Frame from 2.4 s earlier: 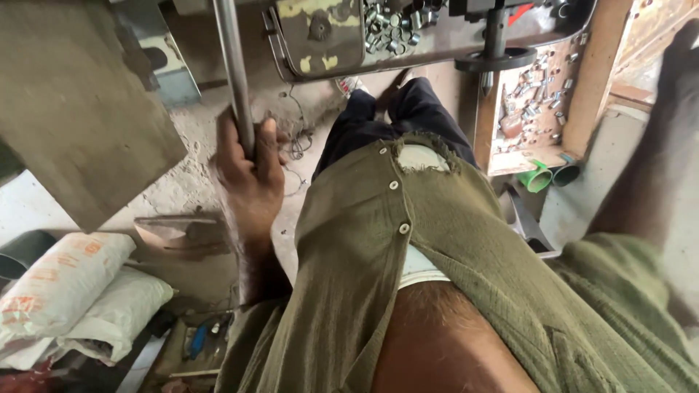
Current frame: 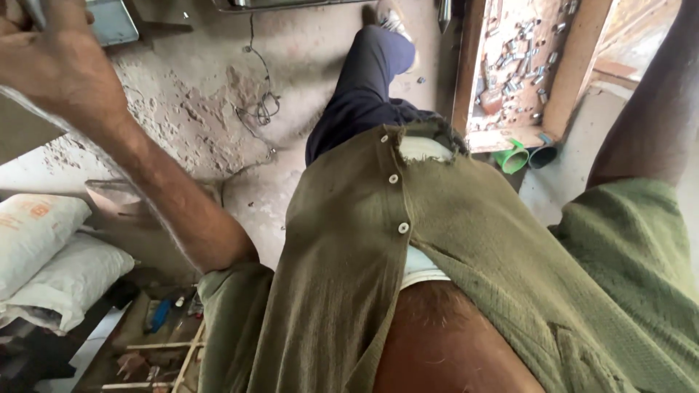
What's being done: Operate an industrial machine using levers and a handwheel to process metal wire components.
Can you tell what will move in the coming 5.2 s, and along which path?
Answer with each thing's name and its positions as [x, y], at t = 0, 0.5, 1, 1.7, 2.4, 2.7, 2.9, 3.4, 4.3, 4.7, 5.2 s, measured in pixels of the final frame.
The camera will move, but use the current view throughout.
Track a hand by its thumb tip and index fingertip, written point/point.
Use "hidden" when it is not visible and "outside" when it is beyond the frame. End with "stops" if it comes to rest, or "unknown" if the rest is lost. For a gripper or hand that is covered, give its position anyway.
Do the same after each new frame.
long silver steel lever: [31, 13] [78, 10] outside outside [43, 0] outside outside outside outside stops
dark metal handwheel: [485, 64] [485, 64] [485, 64] [485, 64] [485, 64] [473, 60] [486, 53] [477, 47] [486, 25] outside outside
left hand: outside/[70, 34] [125, 30]/[81, 19] [136, 128]/[127, 117] [4, 200]/[23, 172] outside/[6, 172] outside/[18, 185] outside/[21, 192] outside/[10, 192] outside/[17, 198] stops

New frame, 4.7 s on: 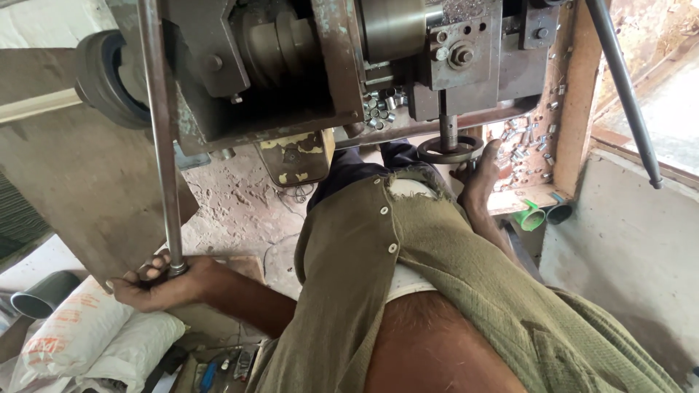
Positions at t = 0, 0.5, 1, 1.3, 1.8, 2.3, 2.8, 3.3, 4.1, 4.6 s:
long silver steel lever: [162, 133] [164, 134] [163, 135] [162, 137] [161, 133] [177, 140] [162, 137] stops
left hand: [113, 293]/[130, 277] [114, 289]/[133, 275] [113, 290]/[131, 275] [113, 289]/[128, 275] [117, 288]/[125, 271] [143, 282]/[147, 267] [111, 289]/[125, 273] [113, 286]/[129, 271] [111, 281]/[132, 272] [120, 286]/[122, 268]
right hand: [499, 146]/[467, 148] [513, 142]/[479, 161] [514, 135]/[475, 156] [513, 133]/[473, 152] [416, 155]/[418, 154] [432, 157]/[430, 153] [447, 166]/[446, 157] [482, 146]/[460, 151] [503, 135]/[466, 144] [464, 157]/[458, 163]

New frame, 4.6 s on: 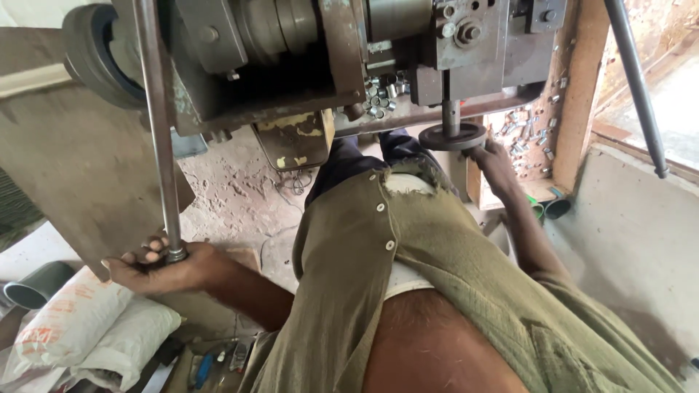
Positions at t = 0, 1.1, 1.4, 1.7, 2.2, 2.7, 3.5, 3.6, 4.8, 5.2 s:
long silver steel lever: [161, 126] [160, 128] [162, 130] [161, 129] [163, 129] [165, 131] [163, 132] [162, 132] [162, 132] [175, 134]
left hand: [114, 275]/[117, 257] [109, 274]/[118, 258] [113, 277]/[111, 258] [106, 272]/[121, 258] [113, 277]/[114, 257] [136, 266]/[126, 256] [105, 275]/[122, 261] [105, 276]/[123, 262] [114, 276]/[112, 257] [142, 270]/[129, 257]
right hand: [465, 149]/[459, 156] [447, 156]/[438, 153] [509, 129]/[471, 138] [511, 128]/[478, 152] [434, 146]/[429, 145] [425, 154]/[425, 151] [446, 151]/[433, 150] [461, 150]/[448, 153] [456, 141]/[449, 146] [429, 144]/[431, 147]

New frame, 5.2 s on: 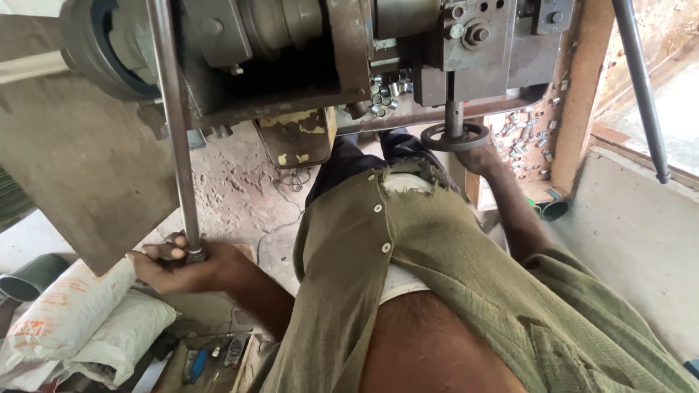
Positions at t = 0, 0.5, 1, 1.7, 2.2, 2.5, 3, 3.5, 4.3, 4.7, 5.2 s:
long silver steel lever: [177, 126] [183, 126] [192, 127] [171, 120] stops
left hand: [144, 262]/[130, 249] [134, 267]/[145, 250] [192, 240]/[164, 247] [139, 249]/[133, 248] [119, 274]/[131, 257] [122, 273]/[132, 258] [118, 271]/[134, 259] [122, 265]/[134, 256] [143, 246]/[120, 254] [117, 270]/[122, 251] [114, 268]/[125, 254]
right hand: [434, 139]/[436, 142] [427, 144]/[423, 145] [429, 145]/[427, 147] [425, 144]/[432, 153] [449, 142]/[443, 144] [497, 134]/[470, 139] [521, 127]/[484, 150] [443, 146]/[446, 143] [447, 137]/[439, 136] [461, 144]/[457, 130] [516, 125]/[475, 135]

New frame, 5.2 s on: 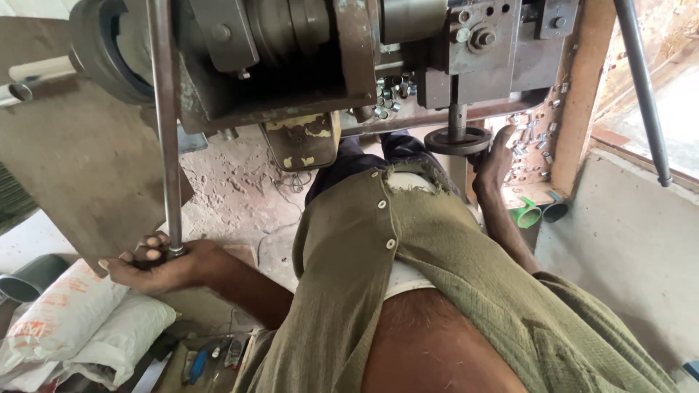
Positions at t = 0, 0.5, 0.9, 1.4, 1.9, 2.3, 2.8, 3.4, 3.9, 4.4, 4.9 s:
long silver steel lever: [167, 124] [166, 126] [164, 123] [185, 128] [171, 125] [167, 127] [165, 127] [164, 127] [176, 129] [164, 127] [164, 128]
left hand: [111, 271]/[122, 257] [111, 273]/[124, 259] [111, 272]/[129, 255] [145, 259]/[153, 248] [114, 272]/[122, 255] [110, 272]/[128, 260] [111, 270]/[127, 259] [122, 271]/[122, 253] [136, 267]/[133, 253] [115, 276]/[125, 260] [111, 275]/[131, 264]
right hand: [512, 130]/[473, 140] [505, 132]/[467, 141] [462, 144]/[454, 144] [440, 146]/[434, 141] [466, 146]/[459, 141] [494, 136]/[466, 140] [514, 129]/[472, 136] [458, 149]/[452, 146] [444, 143]/[426, 141] [452, 143]/[443, 141] [515, 133]/[474, 144]

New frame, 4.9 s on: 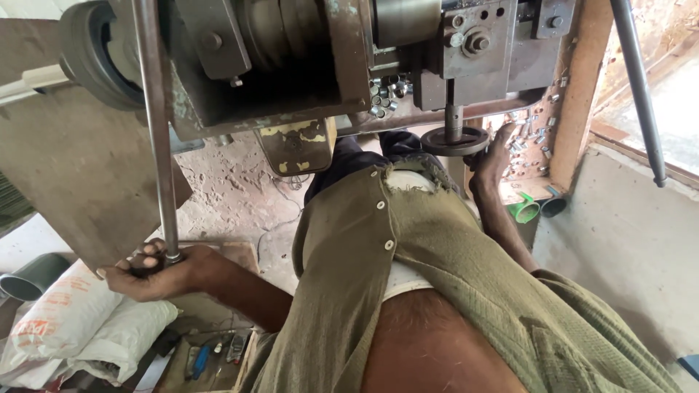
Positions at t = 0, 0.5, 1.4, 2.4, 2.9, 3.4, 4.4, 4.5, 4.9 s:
long silver steel lever: [158, 128] [164, 128] [181, 132] [180, 130] [182, 130] [164, 126] [161, 129] stops
left hand: [108, 277]/[128, 266] [114, 277]/[127, 262] [164, 238]/[132, 254] [139, 266]/[161, 258] [158, 254]/[143, 253] [108, 277]/[129, 265] [112, 278]/[132, 266] [114, 279]/[131, 265] [119, 276]/[129, 262]
right hand: [514, 129]/[473, 140] [486, 132]/[463, 142] [440, 142]/[432, 142] [432, 145]/[429, 138] [431, 145]/[431, 138] [468, 150]/[460, 146] [513, 127]/[473, 134] [513, 128]/[474, 134] [433, 144]/[433, 151]

